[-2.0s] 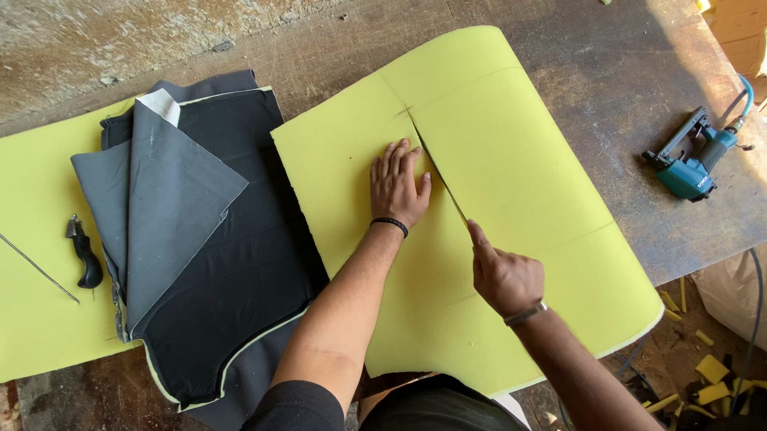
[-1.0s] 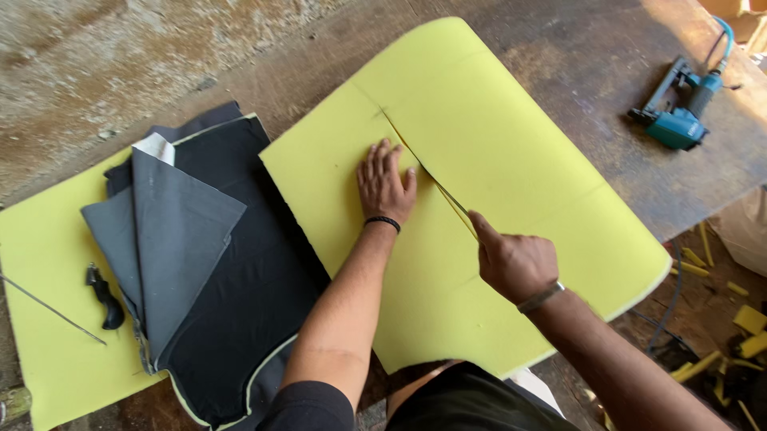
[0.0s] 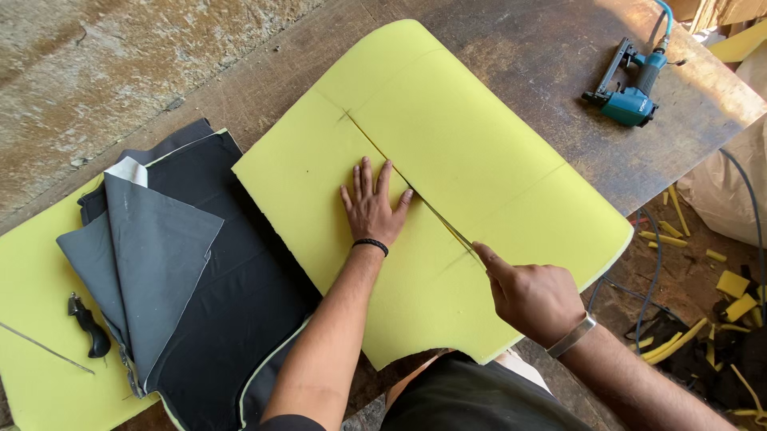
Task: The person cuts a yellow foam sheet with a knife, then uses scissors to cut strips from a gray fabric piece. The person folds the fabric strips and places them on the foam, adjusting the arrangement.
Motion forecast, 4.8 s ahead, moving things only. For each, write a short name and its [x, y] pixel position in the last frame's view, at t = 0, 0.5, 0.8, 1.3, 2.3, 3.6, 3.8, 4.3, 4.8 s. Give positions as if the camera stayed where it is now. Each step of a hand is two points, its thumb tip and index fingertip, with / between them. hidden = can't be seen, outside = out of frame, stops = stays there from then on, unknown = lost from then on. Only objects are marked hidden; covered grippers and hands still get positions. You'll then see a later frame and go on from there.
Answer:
long flat metal knife blade: [446, 223] [445, 219] [454, 231] [461, 240] [484, 244] [483, 253] [478, 246] [488, 248] [488, 254]
left hand: [406, 192]/[383, 162] [400, 191]/[389, 161] [400, 191]/[387, 160] [401, 191]/[388, 161] [403, 188]/[391, 158] [441, 244]/[440, 228] [441, 245]/[441, 228] [441, 241]/[440, 226] [438, 252]/[447, 242]
right hand: [480, 258]/[463, 231] [499, 274]/[479, 244] [503, 278]/[480, 247] [512, 291]/[492, 259] [539, 286]/[518, 255] [540, 311]/[515, 269] [528, 300]/[504, 253] [526, 280]/[522, 256] [545, 310]/[519, 266]

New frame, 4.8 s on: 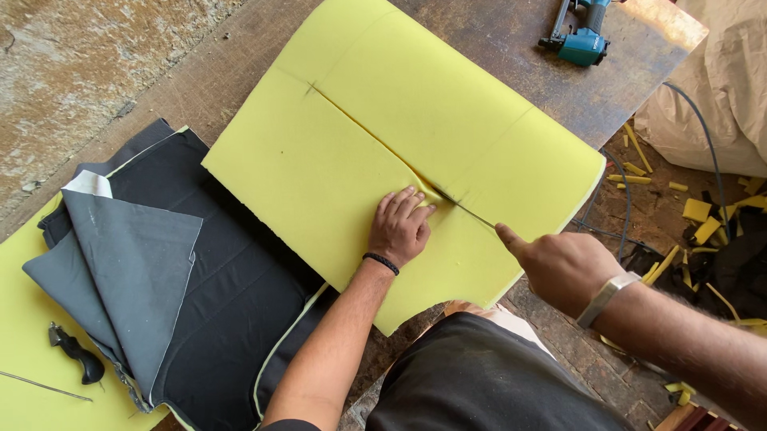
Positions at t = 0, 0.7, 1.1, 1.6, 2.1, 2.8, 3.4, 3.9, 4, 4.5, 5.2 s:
large yellow foam cushion: [401, 162] [401, 162] [401, 162] [401, 162] [401, 162] [401, 162] [401, 162] [403, 201] [398, 194] [419, 129] [388, 142]
long flat metal knife blade: [470, 213] [465, 209] [470, 210] [460, 202] [452, 203] [475, 160] [380, 78] [264, 86] [262, 62] outside [459, 30]
left hand: [421, 221]/[428, 209] [422, 221]/[427, 211] [420, 222]/[427, 211] [419, 220]/[425, 209] [418, 220]/[424, 209] [414, 225]/[424, 201] [420, 240]/[417, 219] [451, 300]/[397, 358] [447, 303]/[391, 358] [369, 249]/[296, 250] [445, 278]/[423, 228]
right hand: [531, 257]/[500, 219] [518, 246]/[493, 208] [495, 228]/[510, 227] [499, 212]/[503, 211] [491, 207]/[502, 210] [539, 182]/[510, 142] [423, 104]/[423, 81] [305, 73]/[285, 55] [293, 59]/[287, 43] outside [487, 45]/[508, 49]

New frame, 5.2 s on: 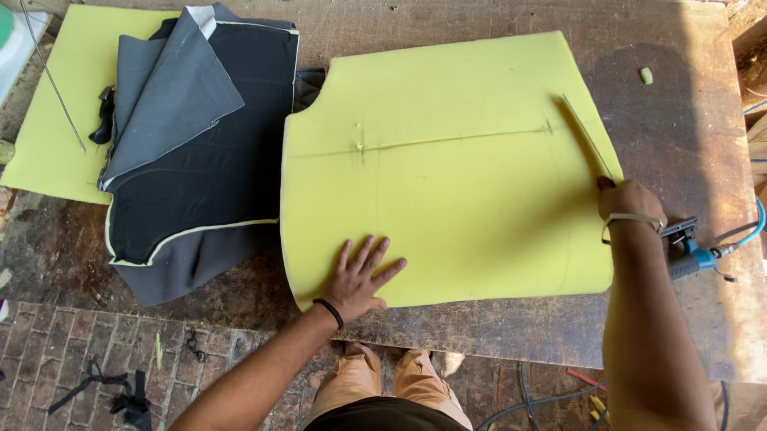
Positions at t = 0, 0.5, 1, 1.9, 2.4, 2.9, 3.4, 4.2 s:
large yellow foam cushion: [446, 174] [447, 180] [455, 182] [397, 195] stops
long flat metal knife blade: [590, 144] [500, 252] [567, 120] [457, 223] [400, 212] [393, 218] [392, 215] [394, 236]
left hand: [386, 309]/[404, 255] [371, 189]/[364, 162] [404, 244]/[381, 202] [380, 184]/[383, 163] [382, 183]/[383, 170] [383, 181]/[389, 169] [389, 200]/[392, 162] [388, 196]/[392, 160]
right hand: [601, 175]/[620, 196] [521, 292]/[522, 305] [581, 153]/[593, 139] [449, 244]/[442, 236] [397, 254]/[407, 214] [392, 258]/[399, 220] [395, 264]/[403, 230] [407, 281]/[410, 247]

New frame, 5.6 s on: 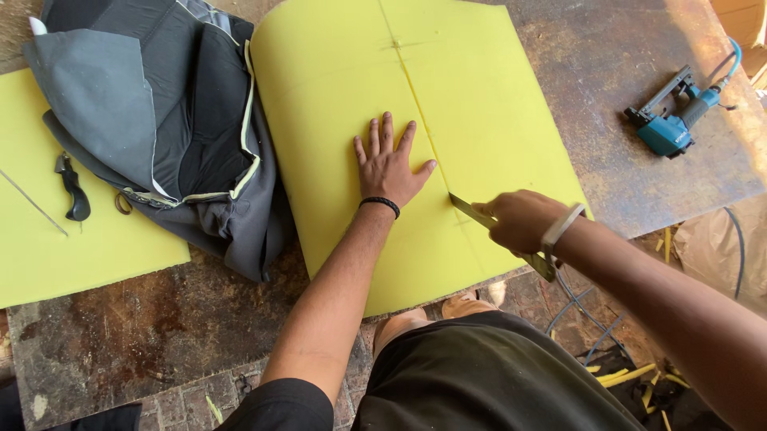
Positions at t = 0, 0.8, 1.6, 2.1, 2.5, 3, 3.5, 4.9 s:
large yellow foam cushion: [413, 150] [413, 150] [413, 150] [413, 150] [413, 150] [413, 150] [413, 150] [487, 81]
long flat metal knife blade: [482, 218] [475, 214] [490, 217] [500, 213] [498, 208] [502, 211] [563, 167] [552, 122]
left hand: [429, 163]/[407, 120] [429, 160]/[407, 117] [430, 161]/[408, 117] [431, 158]/[408, 116] [431, 158]/[408, 115] [432, 160]/[409, 117] [420, 166]/[396, 125] [378, 135]/[347, 117]
right hand: [508, 228]/[479, 209] [497, 229]/[498, 229] [498, 219]/[490, 220] [509, 216]/[488, 211] [506, 209]/[487, 203] [505, 214]/[485, 222] [556, 183]/[539, 141] [538, 145]/[539, 144]

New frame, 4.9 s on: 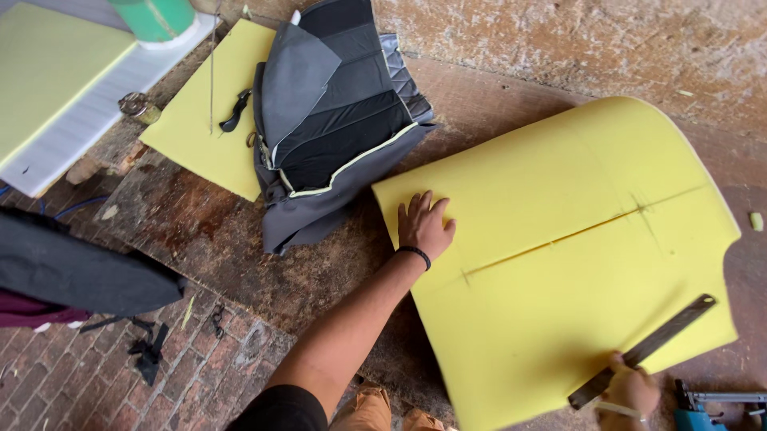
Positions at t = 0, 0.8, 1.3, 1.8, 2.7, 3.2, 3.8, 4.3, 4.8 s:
large yellow foam cushion: [563, 251] [376, 219] stops
long flat metal knife blade: [645, 350] [257, 166] [206, 165] stops
black padded seat cover: [336, 108] [313, 96] [325, 86] [314, 67] [503, 103] [498, 87] [466, 153] stops
gray fabric piece with pale backing: [324, 204] [288, 205] [308, 216] [311, 154] [428, 174] [413, 232] [435, 288] stops
large metal scissors: [253, 140] [253, 140] [253, 140] [253, 140] [253, 140] [253, 140] [253, 140] [253, 140] [283, 97]
left hand: [454, 225]/[443, 195] [321, 208]/[312, 191] [311, 181]/[320, 167] [280, 123]/[282, 96] outside [405, 245]/[413, 243] [326, 231]/[326, 226] [289, 154]/[279, 140] [307, 133]/[306, 134]
right hand: [613, 357]/[617, 359] [263, 193]/[266, 191] [299, 199]/[320, 167] [279, 61]/[265, 44] [741, 65]/[722, 43] unknown

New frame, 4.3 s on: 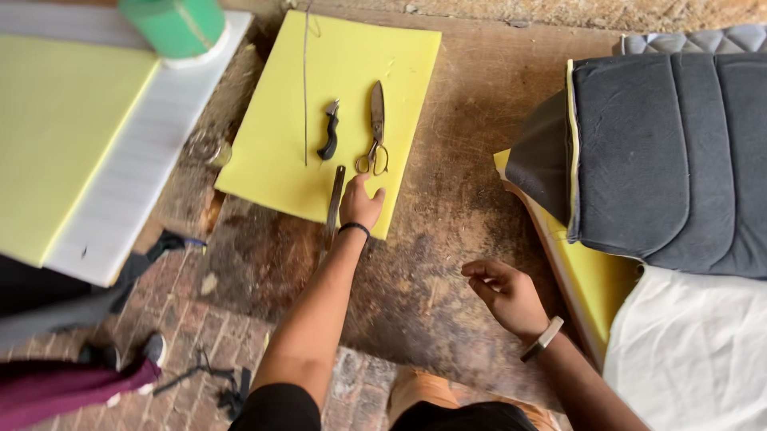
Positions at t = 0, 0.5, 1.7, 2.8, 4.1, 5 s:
gray fabric piece with pale backing: [689, 353] [689, 353] [685, 332] [721, 357] [723, 348] [721, 323]
large metal scissors: [376, 129] [389, 129] outside outside [660, 372] [662, 349]
left hand: [384, 187]/[365, 171] [399, 157]/[395, 158] [570, 395]/[564, 389] outside/[591, 428] outside/[548, 411] [620, 285]/[609, 287]
right hand: [474, 283]/[468, 270] [506, 318]/[504, 305] outside outside [623, 393]/[620, 412] [623, 383]/[623, 409]

